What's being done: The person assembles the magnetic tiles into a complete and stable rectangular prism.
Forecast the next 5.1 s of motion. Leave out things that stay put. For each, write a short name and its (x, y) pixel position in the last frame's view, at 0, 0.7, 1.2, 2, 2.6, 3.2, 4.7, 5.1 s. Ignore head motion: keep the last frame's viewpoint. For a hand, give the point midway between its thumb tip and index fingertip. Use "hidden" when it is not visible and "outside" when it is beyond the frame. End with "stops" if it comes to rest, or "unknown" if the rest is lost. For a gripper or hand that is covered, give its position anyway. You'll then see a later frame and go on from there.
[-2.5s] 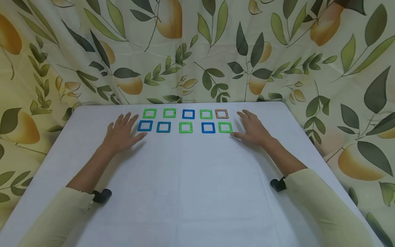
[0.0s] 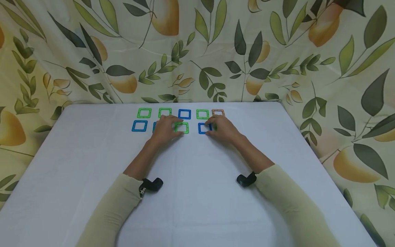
blue square magnetic tile: (205, 128) (204, 129) (201, 130) (198, 131) stops
blue and orange square magnetic tile: (156, 127) (156, 127) (156, 127) (156, 127) (156, 127) (156, 127) (168, 123) (169, 123)
left hand: (191, 127) (191, 128) (190, 129) (192, 131) (192, 130) (174, 125) stops
right hand: (212, 129) (211, 129) (208, 130) (204, 129) stops

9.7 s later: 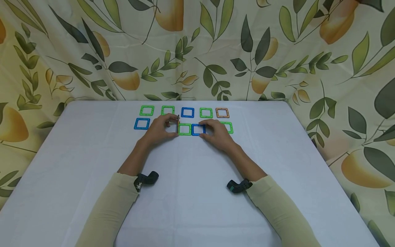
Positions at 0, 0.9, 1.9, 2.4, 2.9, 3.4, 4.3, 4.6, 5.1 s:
green square magnetic tile: (226, 128) hidden (226, 127) (226, 128) (223, 128) (219, 127) (204, 124) (199, 126) (195, 128)
right hand: (206, 130) (211, 126) (233, 126) (236, 127) (235, 123) (231, 122) (217, 121) (212, 122) (208, 123)

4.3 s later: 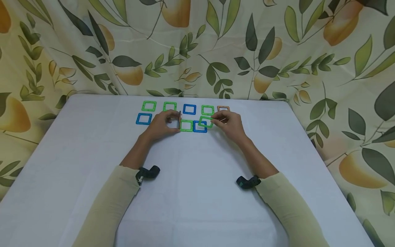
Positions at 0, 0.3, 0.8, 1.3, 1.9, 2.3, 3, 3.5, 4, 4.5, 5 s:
green square magnetic tile: (206, 121) (202, 124) (197, 125) (193, 125) (190, 125) stops
right hand: (219, 119) (215, 120) (210, 121) (205, 121) (202, 122) (201, 122) (200, 122) (200, 127) (200, 127) (201, 128) (213, 120)

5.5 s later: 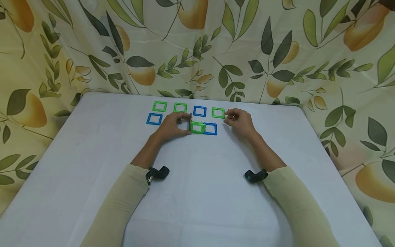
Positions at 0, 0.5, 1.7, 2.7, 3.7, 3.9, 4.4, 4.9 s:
orange square magnetic tile: (233, 115) (235, 114) (235, 114) (236, 117) (229, 122) (226, 123) (218, 126) (215, 128)
right hand: (233, 118) (236, 115) (243, 113) (248, 116) (242, 123) (238, 124) (232, 127) (229, 128)

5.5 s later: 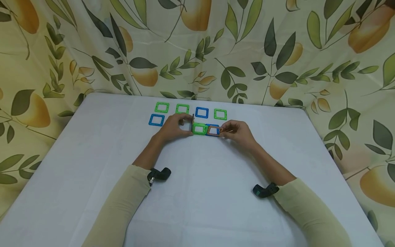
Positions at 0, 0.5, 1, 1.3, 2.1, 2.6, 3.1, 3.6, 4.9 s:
blue square magnetic tile: (212, 130) (212, 130) (212, 130) (212, 130) (212, 130) (212, 130) (212, 132) (212, 133) (197, 145)
green square magnetic tile: (200, 129) (200, 129) (200, 129) (200, 129) (200, 129) (200, 129) (199, 129) (199, 129) (190, 128)
orange square magnetic tile: (214, 130) (214, 131) (214, 131) (213, 131) (213, 130) (214, 130) (214, 132) (212, 134) (190, 141)
right hand: (228, 131) (226, 134) (225, 135) (225, 135) (225, 134) (233, 126) (235, 119) (233, 113) (233, 117)

